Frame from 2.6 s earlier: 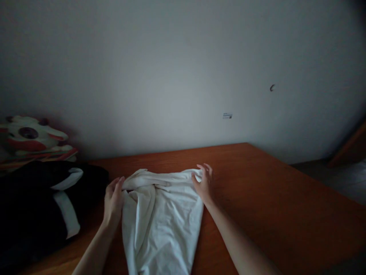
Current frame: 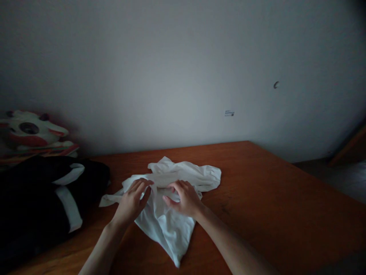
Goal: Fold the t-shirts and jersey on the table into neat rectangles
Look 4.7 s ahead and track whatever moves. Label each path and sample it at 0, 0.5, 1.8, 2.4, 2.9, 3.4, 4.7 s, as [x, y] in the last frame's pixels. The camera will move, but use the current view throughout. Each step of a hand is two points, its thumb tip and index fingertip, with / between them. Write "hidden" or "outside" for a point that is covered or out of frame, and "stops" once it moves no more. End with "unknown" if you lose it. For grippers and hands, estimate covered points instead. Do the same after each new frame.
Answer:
white t-shirt with dark print: [168, 202] [169, 205] [173, 182] [164, 188] [162, 201] [163, 203] [170, 191]
left hand: [149, 189]/[154, 185] [157, 198]/[170, 186] [135, 184]/[133, 174] [149, 187]/[148, 190] [151, 195]/[151, 195] [154, 187]/[155, 187] unknown
right hand: [165, 198]/[167, 190] [171, 191]/[172, 193] unknown

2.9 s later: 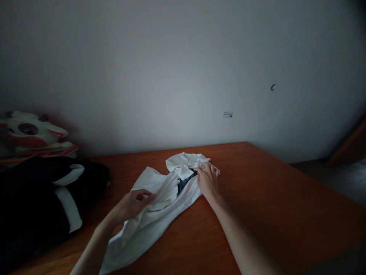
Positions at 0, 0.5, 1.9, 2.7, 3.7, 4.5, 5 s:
white t-shirt with dark print: [162, 202] [163, 203] [170, 191] [164, 200] [162, 199] [168, 225] [168, 225]
left hand: [150, 195]/[151, 195] [154, 187]/[155, 187] unknown
right hand: [196, 172]/[194, 171] [185, 192]/[179, 179] [200, 167]/[205, 161] [185, 181]/[188, 169] [206, 160]/[205, 174] [177, 198]/[177, 184] [177, 195]/[176, 182]

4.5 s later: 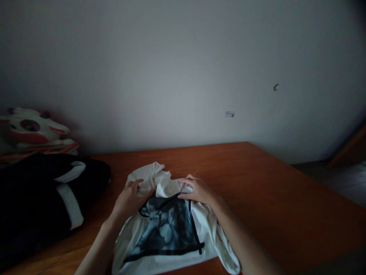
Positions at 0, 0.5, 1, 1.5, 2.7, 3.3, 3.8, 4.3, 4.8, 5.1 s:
left hand: [153, 189]/[146, 184] [142, 177]/[142, 179] [133, 187]/[130, 183] unknown
right hand: [178, 196]/[178, 183] [178, 194]/[177, 180] [198, 164]/[195, 167] [194, 175]/[198, 175] [207, 166]/[207, 160] [199, 171]/[205, 176] [208, 174]/[207, 165] [214, 168]/[219, 170] [214, 166]/[213, 164] [208, 170]/[206, 171]

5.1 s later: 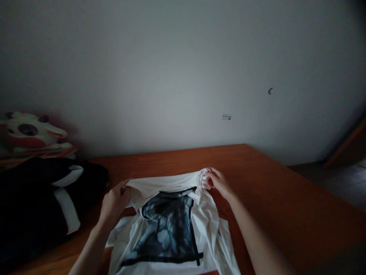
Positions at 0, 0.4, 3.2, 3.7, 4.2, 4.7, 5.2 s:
white t-shirt with dark print: [168, 223] [169, 229] [173, 210] [174, 211] [173, 211] [173, 200] [173, 197]
right hand: [205, 172]/[204, 174] [213, 182]/[208, 185] [216, 175]/[223, 175] [211, 176]/[219, 174] [203, 177]/[210, 175] [200, 171]/[207, 165] [212, 168]/[215, 176]

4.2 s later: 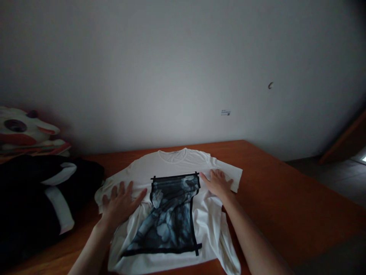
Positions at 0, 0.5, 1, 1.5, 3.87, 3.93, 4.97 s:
white t-shirt with dark print: [172, 208] [171, 196] [171, 194] [173, 193] [177, 211] [176, 211] [178, 207]
right hand: [201, 173]/[209, 171] [199, 168]/[205, 161] [211, 163]/[213, 172] [222, 216]/[220, 206] [249, 173]/[250, 181] [235, 182]/[235, 186] [226, 179]/[226, 174]

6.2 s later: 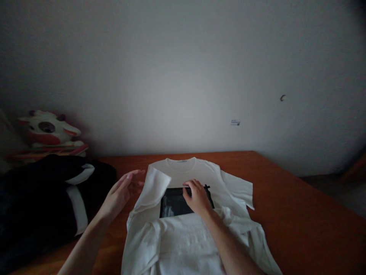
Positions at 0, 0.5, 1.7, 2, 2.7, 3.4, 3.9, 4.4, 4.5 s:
left hand: [132, 174]/[140, 174] [149, 219]/[154, 208] [153, 214]/[157, 217] [161, 208]/[162, 212] [159, 175]/[157, 171] [160, 179]/[162, 173] [157, 200]/[162, 189] [160, 210]/[162, 194] [157, 212]/[162, 196]
right hand: [185, 189]/[183, 187] [180, 197]/[176, 190] [178, 189]/[176, 188] [181, 188]/[180, 187] [178, 193]/[180, 190] [176, 196]/[176, 197] [150, 248]/[152, 235] [150, 234]/[154, 236] [154, 227]/[158, 230]

